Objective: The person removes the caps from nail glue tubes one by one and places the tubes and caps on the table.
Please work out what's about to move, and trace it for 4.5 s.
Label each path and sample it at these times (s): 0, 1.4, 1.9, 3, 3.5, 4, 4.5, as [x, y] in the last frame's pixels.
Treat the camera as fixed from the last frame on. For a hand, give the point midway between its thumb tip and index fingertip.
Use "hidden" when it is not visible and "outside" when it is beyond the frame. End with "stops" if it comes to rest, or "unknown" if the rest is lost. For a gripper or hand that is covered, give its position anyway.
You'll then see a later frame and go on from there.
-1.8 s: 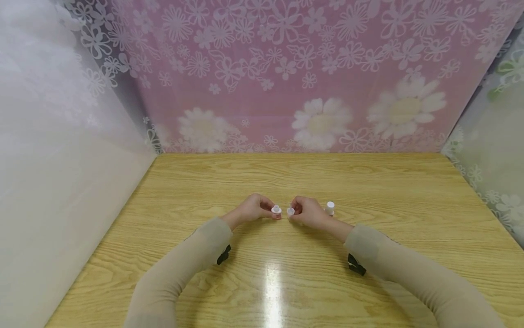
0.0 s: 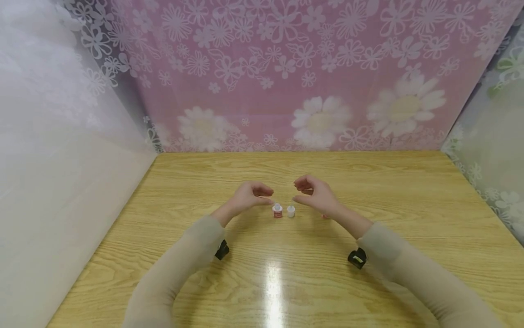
left hand: [279, 196] [315, 186] [325, 189] [335, 202] [335, 207] [335, 211] [336, 213]
right hand: [299, 190] [332, 184] [344, 184] [350, 190] [347, 193] [338, 201] [333, 205]

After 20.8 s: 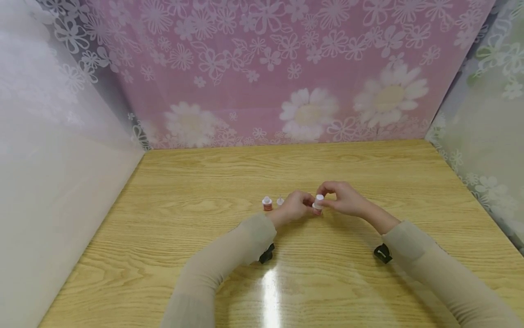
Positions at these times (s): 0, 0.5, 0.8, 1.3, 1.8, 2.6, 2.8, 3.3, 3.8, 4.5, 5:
white nail glue cap with brush: [319, 198] [320, 195] [320, 193] [321, 190] [322, 188] [323, 187] [323, 187] [323, 187] [323, 186] [333, 178] [335, 176]
right hand: [322, 201] [322, 195] [323, 193] [325, 189] [326, 187] [326, 186] [325, 186] [326, 186] [326, 183] [338, 176] [342, 178]

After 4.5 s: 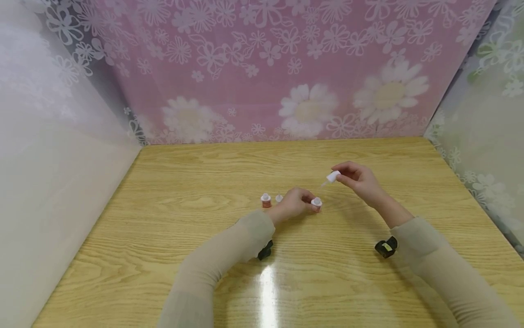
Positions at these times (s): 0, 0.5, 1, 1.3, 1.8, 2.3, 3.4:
white nail glue cap with brush: [333, 176] [335, 174] [336, 172] [338, 171] [337, 172] [338, 180] [333, 205]
right hand: [338, 173] [342, 176] [345, 177] [343, 171] [340, 174] [340, 182] [336, 208]

